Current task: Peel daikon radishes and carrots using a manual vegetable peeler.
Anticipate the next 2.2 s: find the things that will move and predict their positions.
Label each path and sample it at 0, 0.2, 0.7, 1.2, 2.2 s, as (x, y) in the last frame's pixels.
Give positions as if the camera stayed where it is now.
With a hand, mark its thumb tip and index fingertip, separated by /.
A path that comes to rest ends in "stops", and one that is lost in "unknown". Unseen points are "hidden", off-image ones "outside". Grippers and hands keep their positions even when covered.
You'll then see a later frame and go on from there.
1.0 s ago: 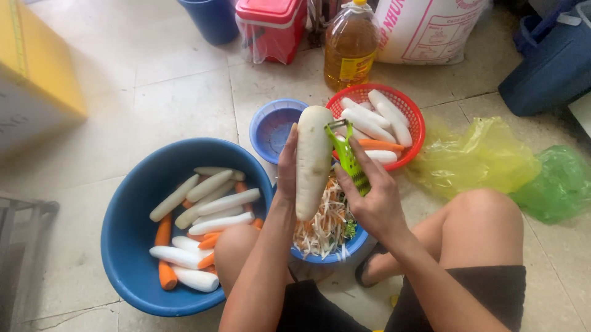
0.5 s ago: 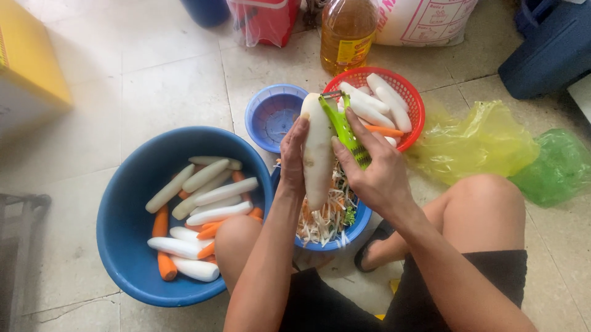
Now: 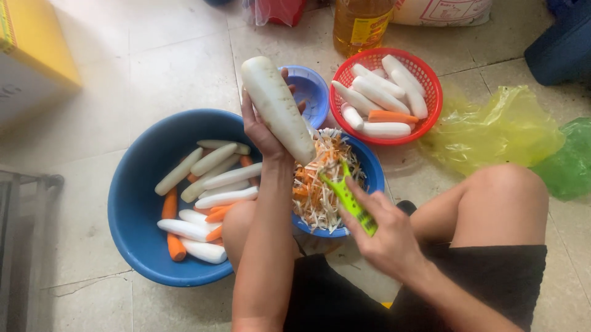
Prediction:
large white daikon radish: (278, 108) (299, 120) (310, 128) (291, 116) (292, 114)
green vegetable peeler: (347, 196) (341, 150) (333, 114) (342, 163) (342, 165)
left hand: (241, 90)/(271, 71) (269, 96)/(299, 82) (287, 103)/(308, 86) (259, 93)/(290, 76) (260, 92)/(290, 77)
right hand: (342, 216)/(346, 177) (333, 166)/(342, 125) (324, 140)/(335, 95) (337, 181)/(344, 140) (336, 182)/(344, 141)

